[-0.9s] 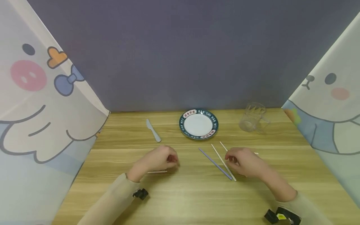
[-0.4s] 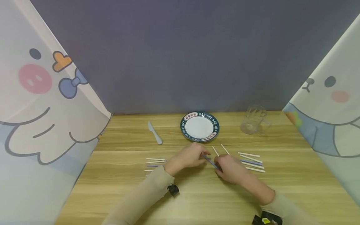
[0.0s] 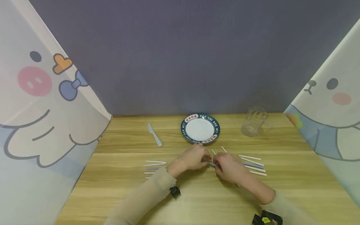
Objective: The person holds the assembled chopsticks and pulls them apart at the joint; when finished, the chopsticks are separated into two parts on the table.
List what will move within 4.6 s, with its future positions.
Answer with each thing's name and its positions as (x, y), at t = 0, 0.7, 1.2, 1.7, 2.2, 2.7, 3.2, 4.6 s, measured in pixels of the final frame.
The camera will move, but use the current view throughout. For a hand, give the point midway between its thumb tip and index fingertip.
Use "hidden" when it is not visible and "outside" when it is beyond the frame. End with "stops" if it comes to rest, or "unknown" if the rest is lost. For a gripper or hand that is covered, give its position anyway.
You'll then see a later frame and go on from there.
blue chopstick tip half: (207, 162) (204, 151) (186, 149) (178, 148) (166, 158) (163, 170) (164, 177) (162, 179)
blue chopstick handle half: (217, 166) (215, 151) (225, 145) (236, 146) (248, 154) (250, 164) (253, 171) hidden
left hand: (211, 165) (210, 156) (195, 153) (182, 152) (170, 164) (167, 176) (166, 183) (196, 169)
right hand: (217, 170) (212, 157) (223, 150) (234, 149) (246, 157) (251, 167) (253, 176) (237, 172)

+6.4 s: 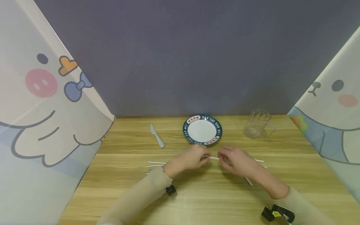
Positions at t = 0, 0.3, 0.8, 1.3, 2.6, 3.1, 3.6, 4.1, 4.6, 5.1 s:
white chopstick tip half: (208, 157) (204, 153) (202, 152) (202, 152) (202, 151) (202, 151) (175, 140) (165, 150) (161, 158) (161, 173)
white chopstick handle half: (222, 159) (217, 154) (215, 152) (215, 152) (215, 151) (215, 151) (240, 137) (252, 145) (253, 158) (254, 169)
left hand: (211, 162) (207, 159) (207, 158) (207, 158) (207, 157) (207, 156) (183, 145) (168, 152) (163, 160) (161, 177)
right hand: (221, 163) (215, 158) (214, 158) (215, 158) (214, 158) (215, 157) (240, 146) (252, 150) (254, 161) (260, 175)

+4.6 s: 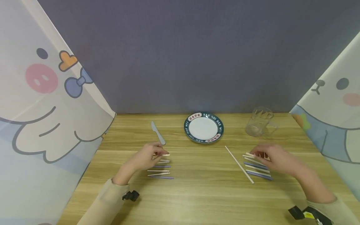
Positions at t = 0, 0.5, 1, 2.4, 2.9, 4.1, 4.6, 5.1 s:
white chopstick tip half: (162, 156) (162, 170) (162, 182) hidden hidden hidden hidden hidden
white chopstick handle half: (254, 156) (255, 168) (260, 177) hidden hidden hidden hidden hidden
white chopstick tip half: (232, 155) (232, 155) (232, 155) (232, 155) (232, 156) (220, 153) (202, 146) (199, 146)
white chopstick handle half: (246, 174) (246, 174) (246, 174) (246, 174) (245, 173) (239, 158) (220, 147) (213, 145)
left hand: (164, 158) (162, 174) (161, 186) (208, 154) (233, 157) (217, 155) (200, 148) (199, 149)
right hand: (256, 159) (262, 174) (263, 183) (247, 176) (246, 177) (239, 162) (221, 150) (212, 149)

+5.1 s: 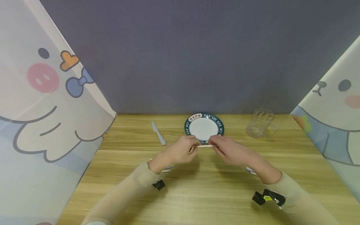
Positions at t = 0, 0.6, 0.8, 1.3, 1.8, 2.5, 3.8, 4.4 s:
white chopstick tip half: (199, 146) (199, 145) (199, 145) (200, 145) (200, 145) (201, 144) hidden (164, 149)
white chopstick handle half: (213, 146) (212, 145) (213, 145) (214, 145) (214, 145) (214, 144) (242, 129) (254, 147)
right hand: (212, 150) (211, 151) (211, 151) (212, 150) (211, 150) (213, 150) (238, 135) (255, 149)

